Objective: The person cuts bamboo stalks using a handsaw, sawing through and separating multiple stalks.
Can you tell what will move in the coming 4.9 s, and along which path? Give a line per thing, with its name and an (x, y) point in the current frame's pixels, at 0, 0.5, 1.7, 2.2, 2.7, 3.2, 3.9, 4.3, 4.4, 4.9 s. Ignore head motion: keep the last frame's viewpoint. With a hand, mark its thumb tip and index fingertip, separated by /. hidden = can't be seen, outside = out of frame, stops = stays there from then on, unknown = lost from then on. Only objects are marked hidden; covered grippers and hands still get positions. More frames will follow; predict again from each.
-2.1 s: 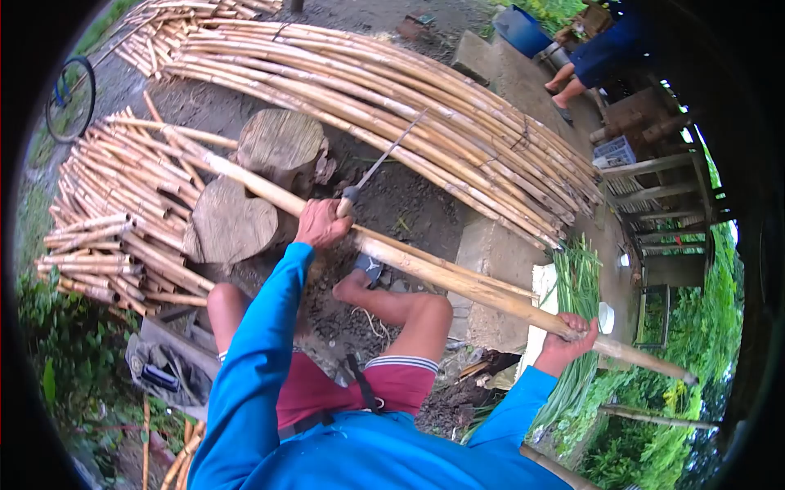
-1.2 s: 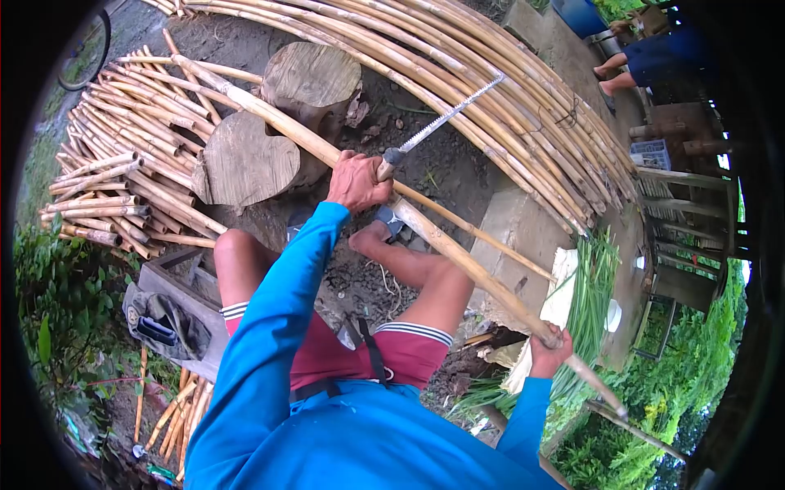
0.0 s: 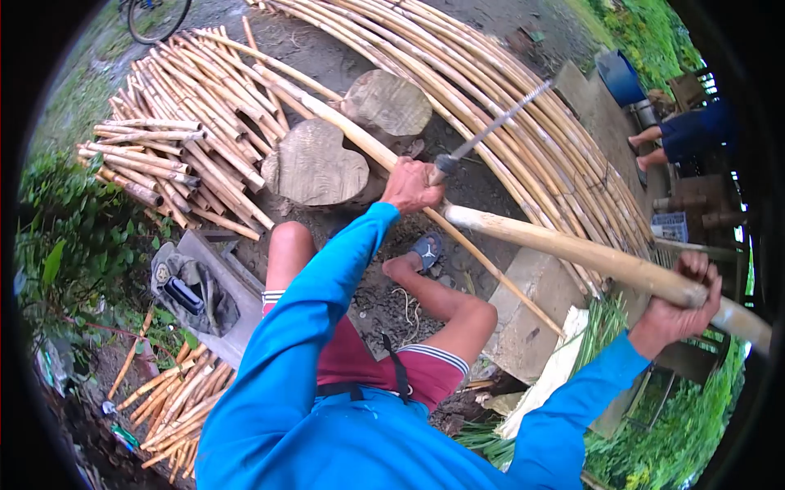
handsaw with narrow blade: (472, 143) (369, 142) (260, 174) (269, 166) (273, 166) (294, 166) (341, 187) (324, 189) (294, 188) (160, 184)
short thick bamboo piece: (350, 130) (334, 121) (295, 97) (295, 97) (326, 118) (337, 129) (322, 168) (322, 155) (303, 155) (195, 167)
short thick bamboo piece with gray end: (613, 263) (506, 78) (335, 117) (355, 127) (346, 118) (375, 126) (359, 163) (346, 140) (325, 141) (180, 168)
left hand: (439, 186)/(425, 187) (395, 169)/(394, 178) (281, 174)/(290, 183) (292, 168)/(299, 179) (293, 170)/(301, 181) (314, 181)/(320, 185) (352, 205)/(366, 217) (334, 205)/(352, 217) (307, 204)/(324, 212) (179, 189)/(182, 181)
right hand: (716, 276)/(706, 283) outside (338, 146)/(350, 115) (372, 166)/(379, 159) (379, 152)/(387, 164) (420, 176)/(408, 198) (398, 365)/(435, 324) (431, 350)/(454, 306) (420, 338)/(439, 304) (261, 266)/(275, 233)

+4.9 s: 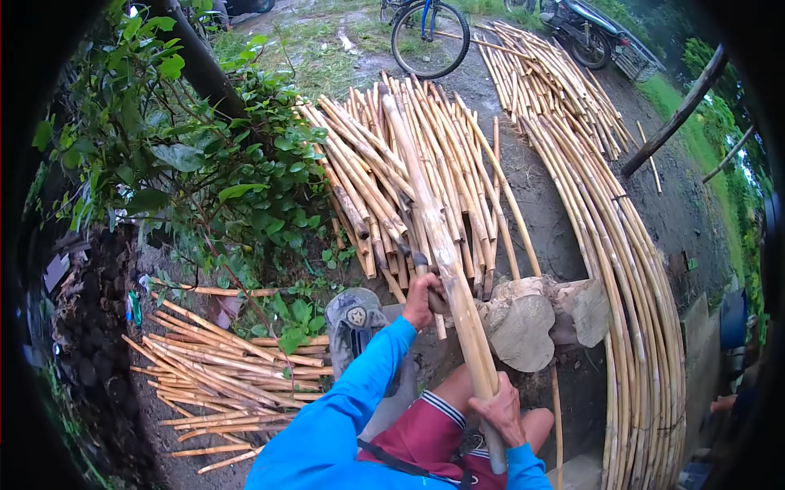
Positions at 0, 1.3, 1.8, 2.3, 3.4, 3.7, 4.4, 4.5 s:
handsaw with narrow blade: (420, 260) (529, 304) (542, 308) (542, 311) (538, 322) (535, 325) stops
long bamboo stalk: hidden (629, 334) (629, 334) (629, 334) (628, 360) (637, 396) (618, 406) (607, 407)
left hand: (435, 281)/(441, 277) (528, 351)/(532, 347) (541, 348)/(538, 345) (534, 350)/(534, 346) stops
right hand: (471, 397)/(491, 379) (491, 430)/(485, 429) (537, 422)/(534, 421) (595, 387)/(597, 386) (617, 397)/(611, 402) (632, 410)/(624, 412) (593, 481)/(588, 485) outside

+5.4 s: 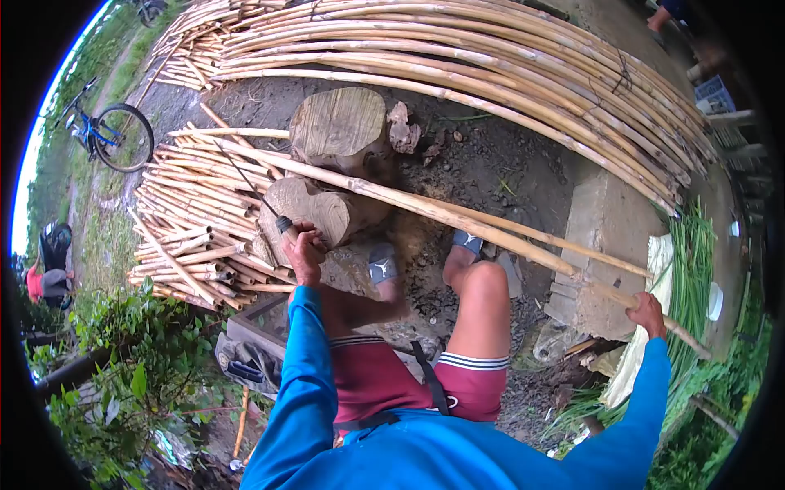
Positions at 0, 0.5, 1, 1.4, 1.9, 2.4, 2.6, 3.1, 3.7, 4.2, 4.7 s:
thin bamboo stick with dark end: (527, 232) (527, 232) (527, 232) (527, 232) (527, 232) (527, 232) (527, 232) (525, 234) (526, 232) (530, 239) (579, 253)
right hand: (630, 311)/(636, 299) (628, 296)/(633, 288) (627, 299)/(634, 291) (587, 287)/(596, 268) (508, 217)/(496, 209) (501, 208)/(512, 229) (518, 214)/(525, 232) (514, 225)/(529, 231) (518, 224)/(536, 229) (509, 233)/(528, 233) (546, 247)/(558, 250)

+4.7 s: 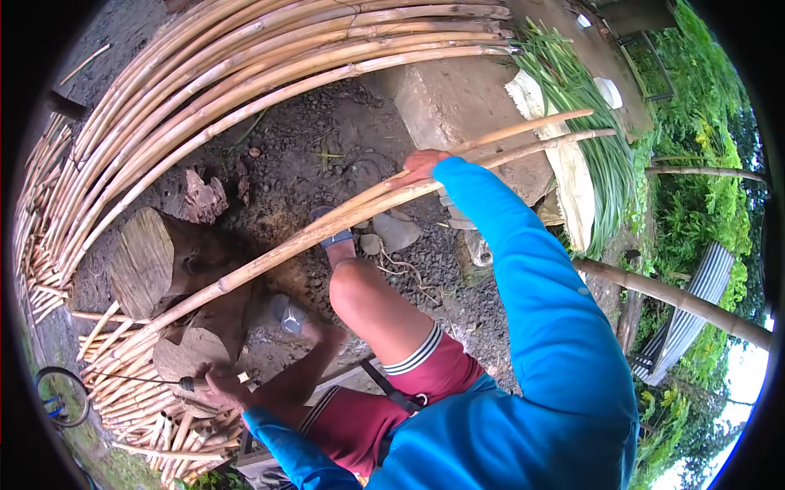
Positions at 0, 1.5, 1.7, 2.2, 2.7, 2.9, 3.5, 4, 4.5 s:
handsaw with narrow blade: (168, 382) (167, 381) (176, 382) (170, 381) (169, 382) (169, 384) (171, 381) (185, 379) (179, 366)
long bamboo stalk: (280, 254) (280, 254) (280, 254) (297, 243) (280, 251) (271, 247) (275, 244) (225, 277) (225, 277)
thin bamboo stick with dark end: (442, 156) (422, 152) (414, 156) stops
right hand: (395, 193)/(414, 179) (413, 164)/(423, 147) (387, 175)/(399, 166) (393, 223)/(422, 200) (276, 281)/(306, 252) (269, 277)/(299, 247) (277, 261)/(308, 235) (267, 212)/(292, 217) (276, 245)/(291, 243)

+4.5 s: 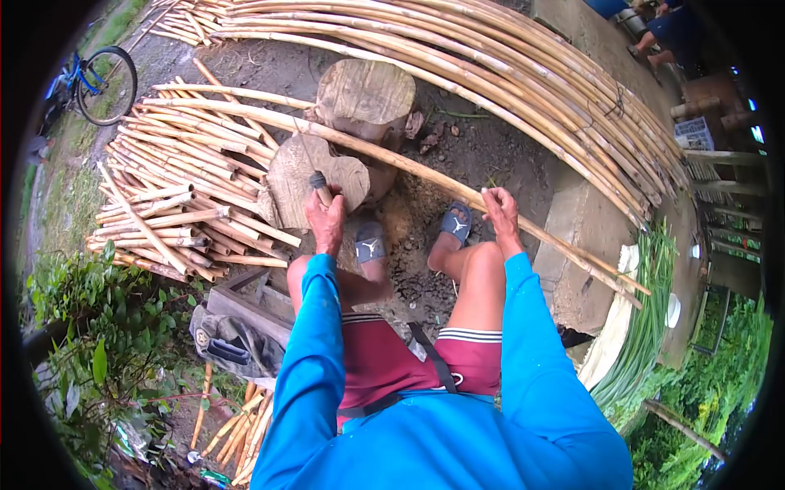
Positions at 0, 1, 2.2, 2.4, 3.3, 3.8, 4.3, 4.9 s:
handsaw with narrow blade: (312, 167) (319, 176) (351, 202) (399, 204) (429, 228) (436, 225) (435, 219) (427, 214)
long bamboo stalk: (392, 158) (392, 158) (392, 158) (401, 163) (420, 171) (405, 165) (430, 181) (425, 178)
left hand: (339, 196)/(338, 191) (340, 197)/(339, 189) (372, 226)/(370, 217) (403, 250)/(401, 246) (429, 262)/(420, 266) (432, 256)/(425, 261) (431, 254)/(426, 258) (416, 247)/(411, 254)
right hand: (485, 188)/(485, 198) (445, 225)/(452, 224) (467, 202)/(473, 204) (474, 184)/(480, 185) (464, 182)/(471, 184) (457, 182)/(466, 190) stops

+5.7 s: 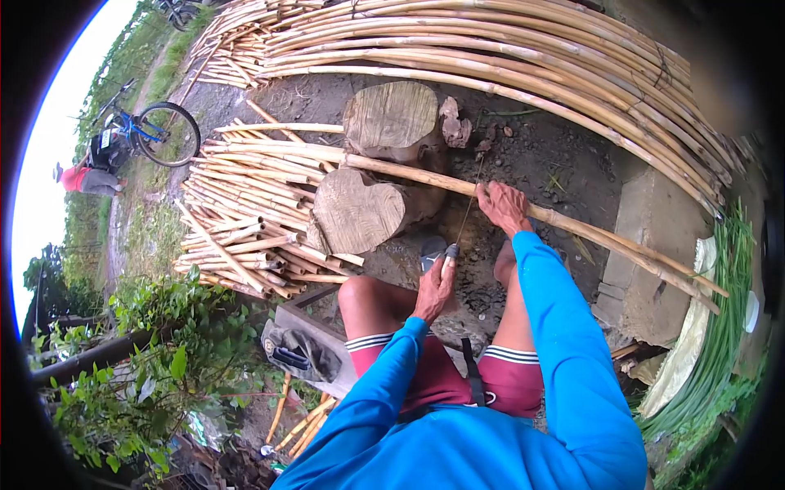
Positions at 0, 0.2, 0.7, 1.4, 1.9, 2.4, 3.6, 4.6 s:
handsaw with narrow blade: (461, 229) (461, 230) (463, 227) (463, 226) (460, 228) (456, 228) (462, 239) (459, 247)
long bamboo stalk: (442, 181) (451, 184) (471, 190) (472, 192) (473, 192) (467, 189) (473, 194) (463, 190)
left hand: (451, 264)/(448, 265) (453, 264)/(453, 265) (452, 260)/(454, 276) (452, 261)/(453, 277) (451, 259)/(454, 277) (446, 260)/(448, 278) (455, 265)/(458, 285) (455, 290)/(447, 297)

